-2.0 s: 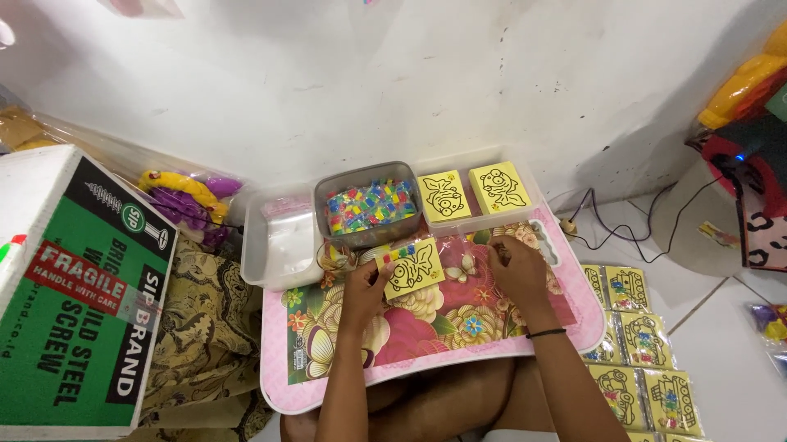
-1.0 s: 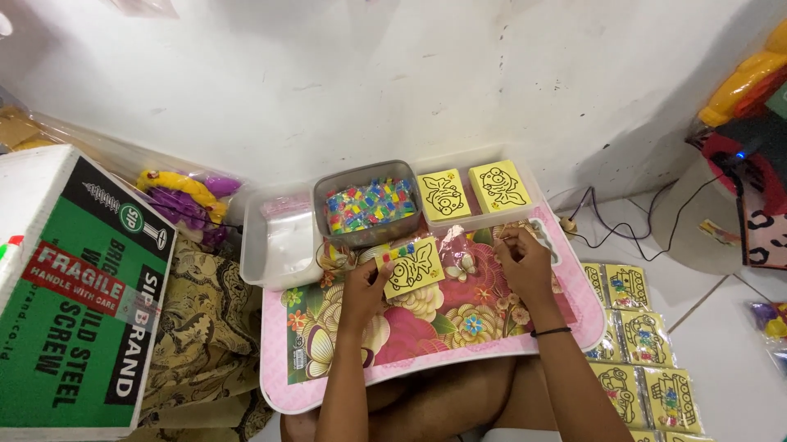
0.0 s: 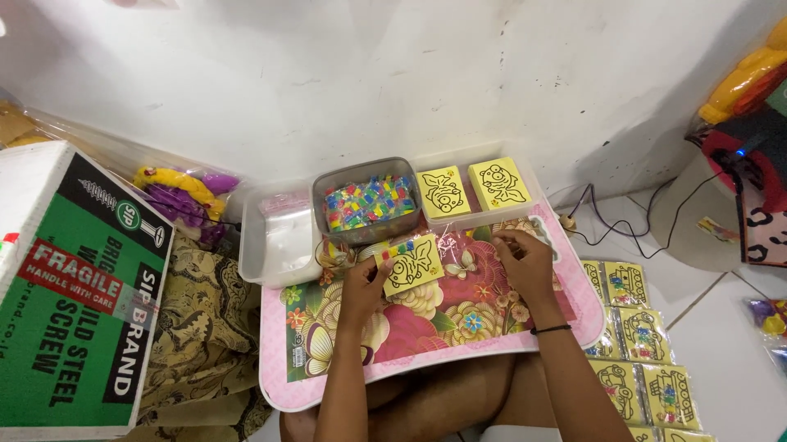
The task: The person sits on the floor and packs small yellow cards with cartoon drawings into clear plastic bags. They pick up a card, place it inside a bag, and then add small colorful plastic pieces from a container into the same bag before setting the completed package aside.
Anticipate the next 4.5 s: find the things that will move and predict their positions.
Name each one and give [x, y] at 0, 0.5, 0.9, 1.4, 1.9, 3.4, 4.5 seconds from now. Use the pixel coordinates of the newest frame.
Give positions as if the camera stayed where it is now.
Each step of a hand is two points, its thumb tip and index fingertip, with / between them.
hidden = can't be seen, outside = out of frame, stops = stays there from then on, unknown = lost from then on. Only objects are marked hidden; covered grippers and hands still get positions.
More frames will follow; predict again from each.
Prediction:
right hand: [497, 243]/[494, 238] [496, 240]/[497, 237] [497, 240]/[500, 238] [487, 246]/[482, 241] [485, 259]/[480, 250] [431, 254]/[430, 249] [437, 266]/[440, 260]

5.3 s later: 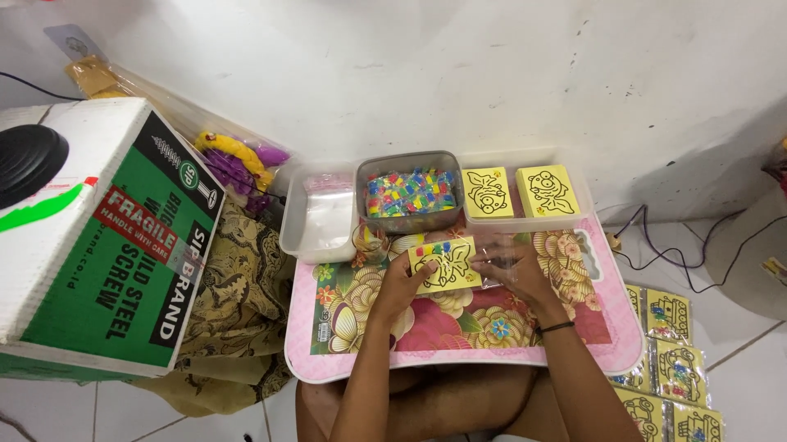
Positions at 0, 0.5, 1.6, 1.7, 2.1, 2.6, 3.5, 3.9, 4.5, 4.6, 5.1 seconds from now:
yellow fish card in clear plastic bag with colorful pieces: [445, 265] [445, 266] [433, 247] [434, 246] [463, 247] [475, 272] [474, 276] [471, 275] [468, 276] stops
left hand: [433, 265]/[433, 256] [432, 264]/[433, 258] [422, 251]/[422, 247] [424, 251]/[422, 247] [460, 259]/[453, 257] [447, 251]/[438, 238] [445, 249]/[445, 249] [440, 249]/[444, 249] [446, 251]/[444, 262] stops
right hand: [474, 272]/[475, 264] [469, 263]/[458, 267] [533, 229]/[532, 224] [524, 235]/[530, 208] [492, 248]/[521, 199] [492, 256]/[501, 210] [488, 253]/[490, 246] [491, 244]/[489, 245] [495, 249]/[486, 246] stops

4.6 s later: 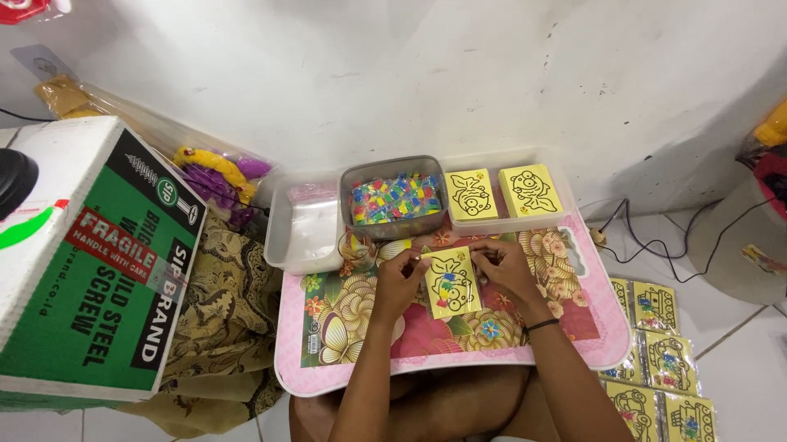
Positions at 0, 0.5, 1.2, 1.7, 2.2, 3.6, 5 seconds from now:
yellow fish card in clear plastic bag with colorful pieces: [451, 282] [447, 284] [451, 282] [448, 276] [451, 270] [465, 261] [721, 395]
right hand: [475, 254]/[466, 251] [471, 256]/[466, 253] [470, 252]/[468, 253] [463, 265]/[469, 263] [467, 258]/[475, 259] [485, 241]/[479, 249] [765, 401]/[749, 397]

